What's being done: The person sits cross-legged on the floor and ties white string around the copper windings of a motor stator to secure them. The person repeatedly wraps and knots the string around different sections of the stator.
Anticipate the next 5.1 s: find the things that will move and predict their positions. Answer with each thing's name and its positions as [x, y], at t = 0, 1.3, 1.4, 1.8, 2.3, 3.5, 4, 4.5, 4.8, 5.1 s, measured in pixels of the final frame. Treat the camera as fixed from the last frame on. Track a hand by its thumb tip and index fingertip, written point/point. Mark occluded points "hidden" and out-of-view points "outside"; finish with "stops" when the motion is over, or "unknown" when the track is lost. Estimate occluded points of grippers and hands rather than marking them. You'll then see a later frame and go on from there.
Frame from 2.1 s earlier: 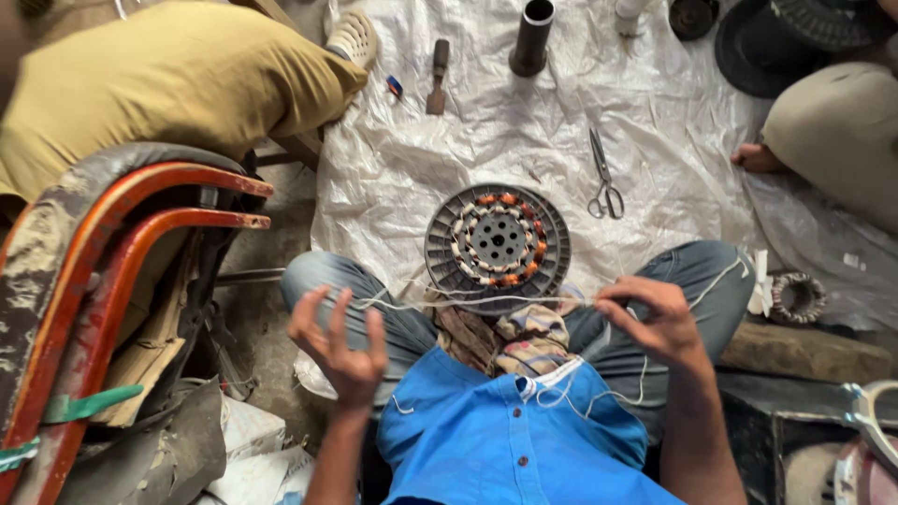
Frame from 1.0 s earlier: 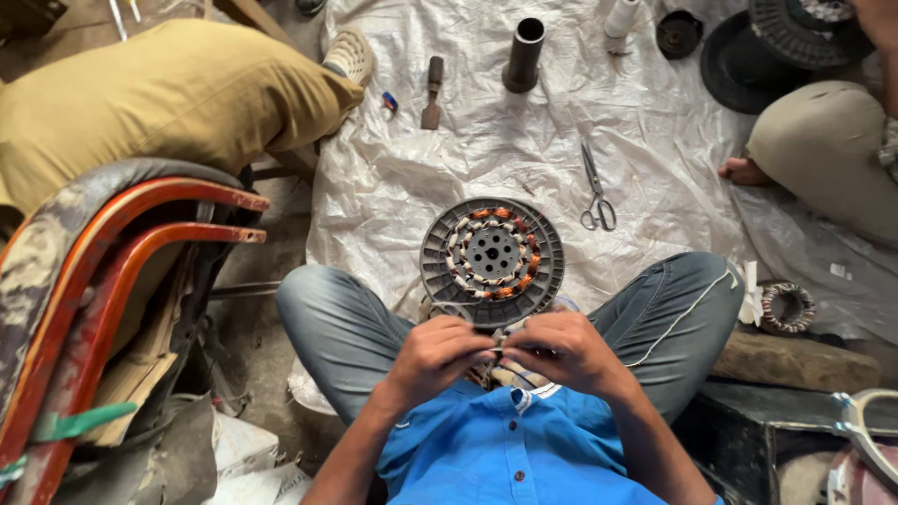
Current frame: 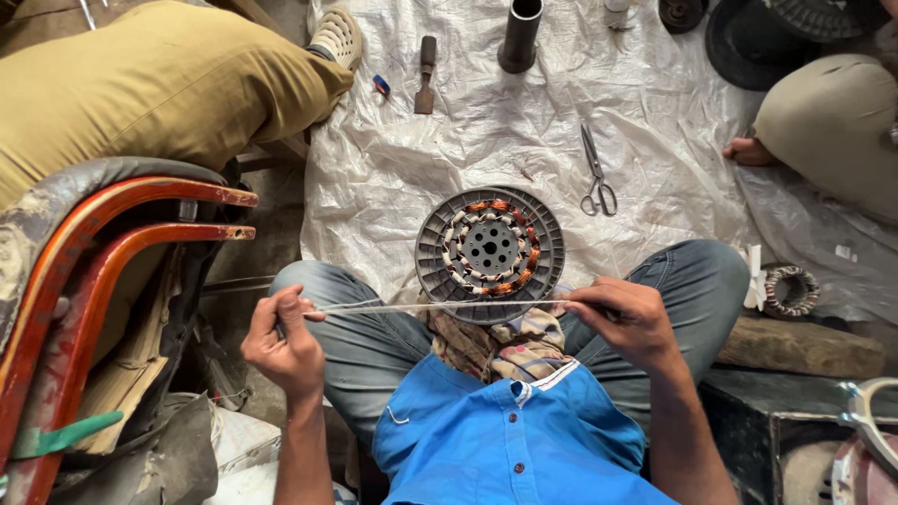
white string: [442, 304] [522, 306] [523, 306] [512, 347] [494, 319] [485, 288] [489, 286] [490, 282] [492, 295] [493, 322]
left hand: [300, 291]/[309, 290] [531, 401]/[528, 384] [515, 376]/[520, 356] [511, 356]/[516, 327] [483, 324]/[479, 321] [467, 300]/[463, 291] [473, 306]/[471, 294] [483, 297]/[480, 286] [503, 322]/[493, 314] [504, 343]/[502, 331]
right hand: [566, 307]/[566, 294] [588, 294]/[581, 281] [575, 301]/[568, 291] [525, 350]/[519, 345] [514, 331]/[520, 317] [517, 276]/[522, 272] [512, 274]/[513, 269] [505, 261]/[507, 258] [508, 275]/[514, 260] [481, 391]/[481, 376]

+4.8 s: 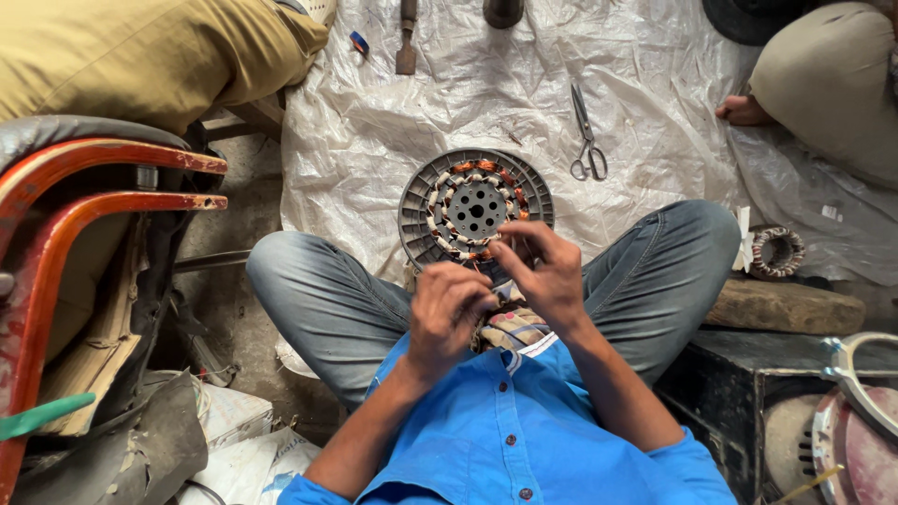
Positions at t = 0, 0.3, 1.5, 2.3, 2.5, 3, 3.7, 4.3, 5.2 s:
white string: [480, 267] [482, 294] [501, 248] [494, 307] [488, 310] [480, 317] [500, 335] [458, 304] [485, 314]
left hand: [492, 294]/[481, 286] [493, 315]/[491, 304] [423, 284]/[424, 269] [507, 340]/[508, 330] [511, 356]/[506, 339] [500, 378]/[490, 354] [491, 327]/[510, 307] [488, 323]/[502, 313] [513, 364]/[529, 358]
right hand: [496, 246]/[502, 231] [470, 365]/[470, 349] [566, 266]/[554, 253] [495, 425]/[478, 387] [529, 383]/[526, 373] [481, 305]/[473, 289] [583, 456]/[566, 470] [499, 295]/[488, 284] [498, 301]/[487, 291]

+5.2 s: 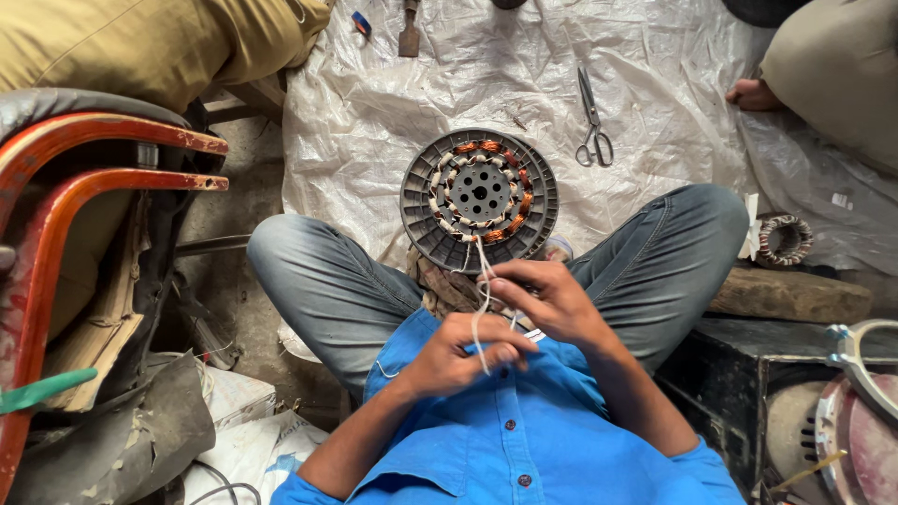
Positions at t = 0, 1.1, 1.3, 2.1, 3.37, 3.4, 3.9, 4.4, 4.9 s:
white string: [484, 302] [488, 303] [486, 313] [488, 303] [484, 284] [485, 283] [533, 297] [499, 311] [492, 315]
left hand: [512, 351]/[528, 345] [460, 310]/[487, 269] [465, 304]/[497, 303] [462, 276]/[463, 257] [454, 258]/[466, 249] [451, 251]/[462, 242] [467, 255]/[476, 238] [466, 250]/[469, 235] [464, 250]/[469, 234]
right hand: [498, 289]/[486, 278] [517, 363]/[508, 362] [570, 447]/[555, 438] [526, 392]/[521, 394] [496, 308]/[490, 293] [503, 308]/[497, 292] [581, 347]/[575, 338] [541, 401]/[522, 389] [525, 431]/[514, 427]

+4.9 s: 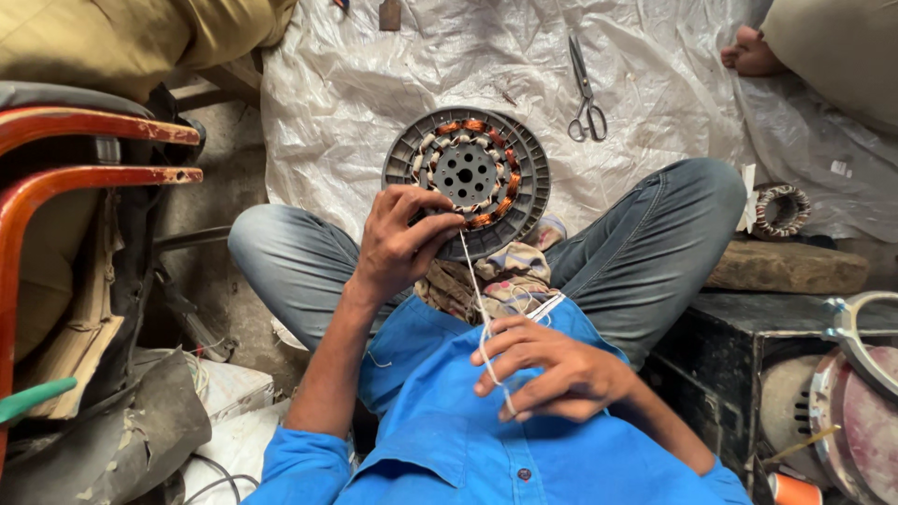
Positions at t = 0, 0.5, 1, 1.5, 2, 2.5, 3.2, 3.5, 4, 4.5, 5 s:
white string: [480, 302] [482, 305] [536, 327] [452, 281] [520, 284] [479, 294] [458, 286] [383, 262] [405, 267] [373, 251] [467, 295]
left hand: [451, 234]/[455, 218] [450, 234]/[457, 219] [519, 340]/[522, 318] [492, 362]/[491, 347] [461, 310]/[455, 293] [422, 307]/[431, 302] [412, 301]/[422, 293] [228, 260]/[196, 248] [273, 271]/[285, 273] [500, 327]/[491, 274] [448, 310]/[442, 305]
right hand: [516, 418]/[505, 414] [518, 400]/[512, 400] [594, 362]/[586, 360] [643, 216]/[641, 208] [626, 257]/[622, 253] [537, 290]/[537, 278] [512, 291]/[511, 279] [551, 269]/[552, 260] [521, 272]/[522, 259] [486, 313]/[488, 302] [550, 250]/[551, 235]

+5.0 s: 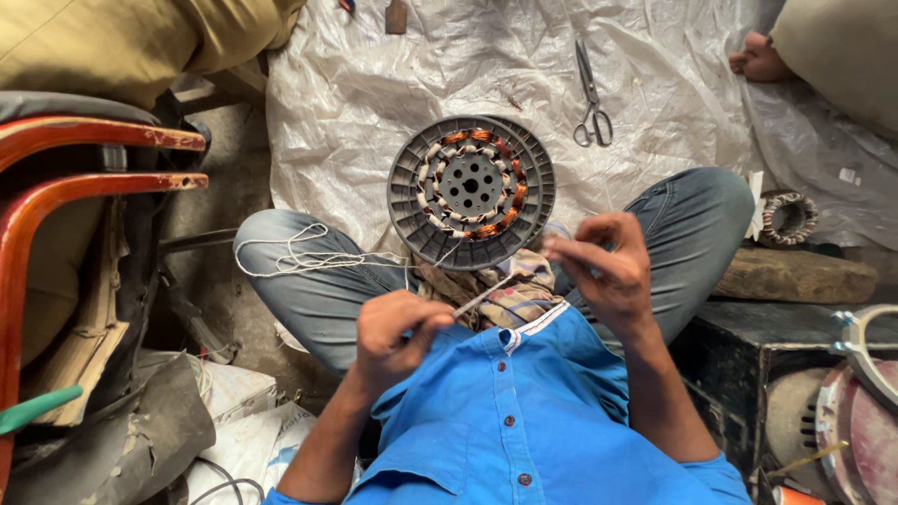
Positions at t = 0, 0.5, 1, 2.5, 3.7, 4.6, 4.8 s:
white string: [470, 303] [376, 258] [369, 256] [329, 256] [366, 260] [458, 294] [463, 302]
left hand: [451, 319]/[444, 314] [504, 332]/[496, 312] [473, 284]/[470, 268] [450, 248]/[448, 234] [456, 317]/[448, 311] [472, 298]/[474, 287] [497, 317]/[510, 304]
right hand: [554, 259]/[556, 244] [543, 244]/[533, 230] [495, 281]/[492, 267] [495, 207]/[497, 203] [483, 239]/[476, 222] [452, 410]/[442, 387] [463, 430]/[445, 399]

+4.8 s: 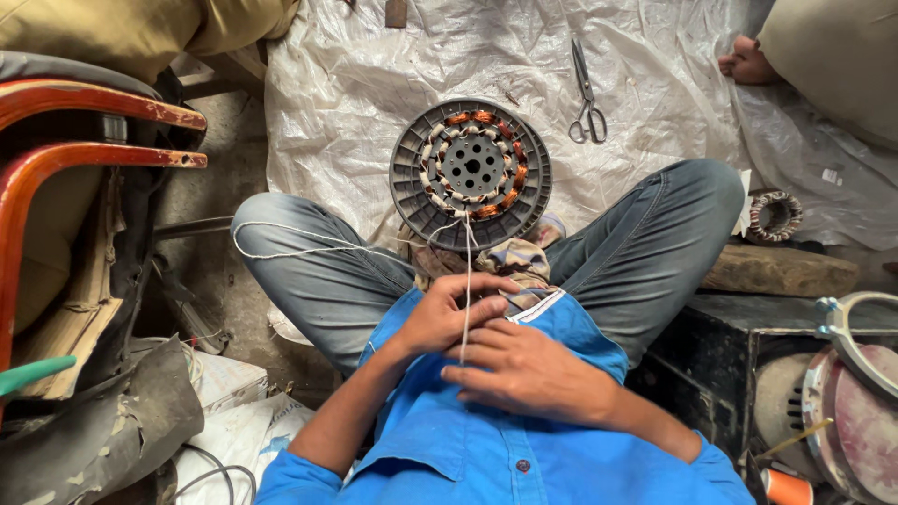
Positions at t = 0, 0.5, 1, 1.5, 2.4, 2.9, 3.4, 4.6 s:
white string: [467, 288] [501, 271] [498, 286] [481, 288] [471, 280] [477, 288] [475, 287] [472, 283]
left hand: [500, 304]/[513, 293] [523, 342]/[539, 334] [526, 392]/[542, 384] [480, 395]/[508, 365] [485, 308]/[491, 301] [496, 356]/[501, 339] [487, 289]/[493, 297] [493, 327]/[499, 325]
right hand: [467, 412]/[449, 381] [553, 337]/[547, 313] [519, 256]/[520, 244] [500, 295]/[487, 287] [506, 348]/[493, 338] [484, 275]/[477, 267] [524, 415]/[518, 410] [503, 292]/[502, 298]

